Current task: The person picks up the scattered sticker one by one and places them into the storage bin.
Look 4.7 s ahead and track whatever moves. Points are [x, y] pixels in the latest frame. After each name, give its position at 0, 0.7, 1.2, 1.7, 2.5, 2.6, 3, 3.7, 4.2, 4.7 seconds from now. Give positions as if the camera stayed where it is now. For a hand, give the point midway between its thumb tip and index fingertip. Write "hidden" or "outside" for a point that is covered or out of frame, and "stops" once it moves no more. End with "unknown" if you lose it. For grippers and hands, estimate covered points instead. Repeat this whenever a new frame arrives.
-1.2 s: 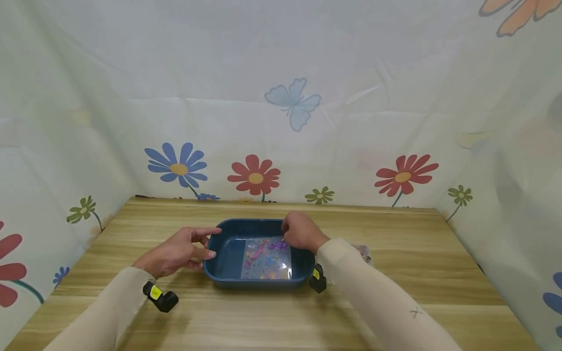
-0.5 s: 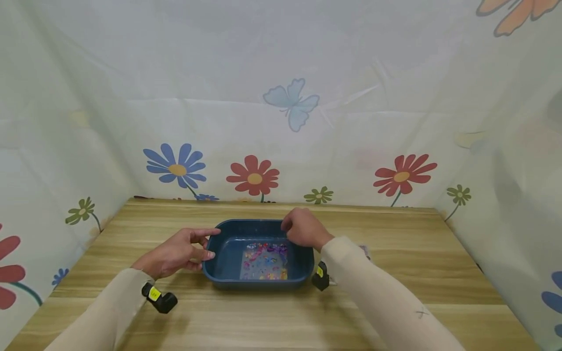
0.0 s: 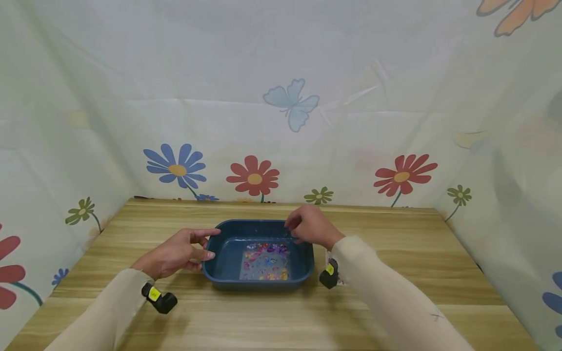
right hand: [284, 229] [294, 225] [307, 224] [321, 228] [342, 243] [344, 245] [348, 251] [349, 245] [350, 243] [351, 238]

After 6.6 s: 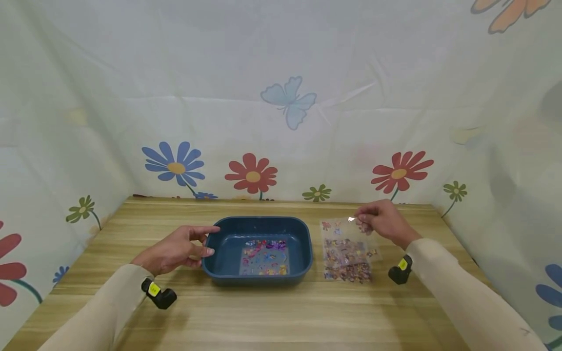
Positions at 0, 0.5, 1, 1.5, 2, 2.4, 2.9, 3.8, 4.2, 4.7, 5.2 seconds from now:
clear sticker sheet with cartoon figures: [349, 242] [344, 241] [336, 241] [324, 241] [312, 241] [301, 242] [290, 243] [271, 246] [266, 250] [263, 254] [264, 255]
right hand: [350, 215] [346, 214] [338, 213] [327, 213] [316, 214] [306, 215] [296, 216] [278, 220] [272, 224] [270, 229] [271, 232]

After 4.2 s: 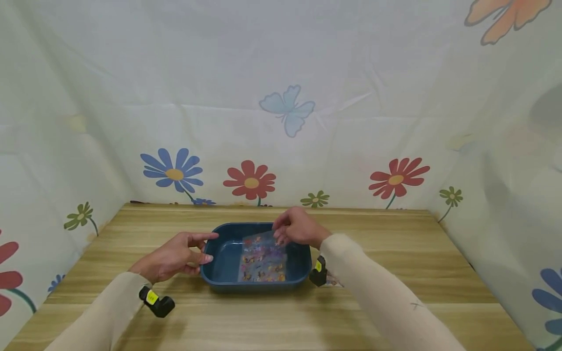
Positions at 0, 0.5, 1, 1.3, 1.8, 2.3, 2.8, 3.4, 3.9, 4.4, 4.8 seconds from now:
right hand: [271, 229] [269, 234] [270, 238] [269, 240] [271, 239] [274, 239] [284, 239] [280, 233] [280, 230] [291, 228] [303, 230]

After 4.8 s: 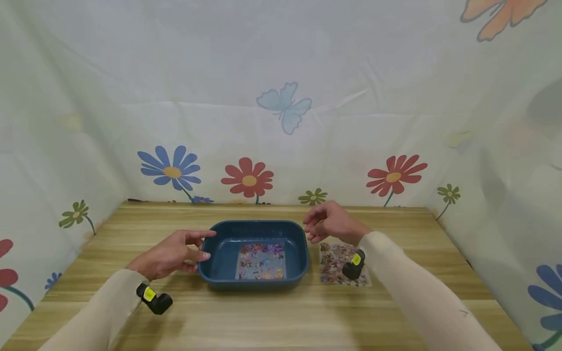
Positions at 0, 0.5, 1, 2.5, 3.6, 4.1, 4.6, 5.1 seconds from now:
right hand: [300, 227] [313, 229] [326, 232] [344, 240] [345, 247] [345, 242] [345, 239] [348, 233]

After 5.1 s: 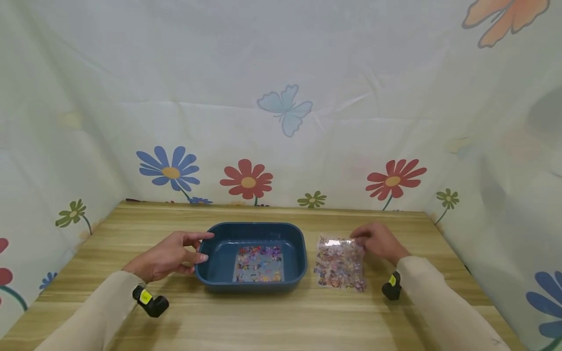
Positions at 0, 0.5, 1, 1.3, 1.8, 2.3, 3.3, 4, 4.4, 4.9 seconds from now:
clear sticker sheet with cartoon figures: [340, 259] [342, 257] [344, 255] [344, 254] [339, 253] [333, 252] [317, 252] [306, 252] [299, 252] [292, 252]
right hand: [346, 237] [347, 236] [347, 232] [345, 230] [341, 229] [335, 227] [320, 225] [310, 226] [306, 225] [299, 226]

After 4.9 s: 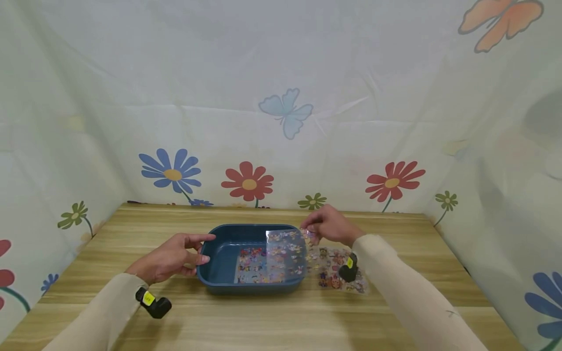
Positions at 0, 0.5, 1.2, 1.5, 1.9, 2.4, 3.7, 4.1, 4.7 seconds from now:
clear sticker sheet with cartoon figures: [292, 253] [285, 254] [273, 255] [269, 256] [262, 258] [260, 259] stops
right hand: [300, 227] [294, 228] [283, 230] [278, 231] [274, 233] [271, 235] [269, 240] [268, 242] [272, 244]

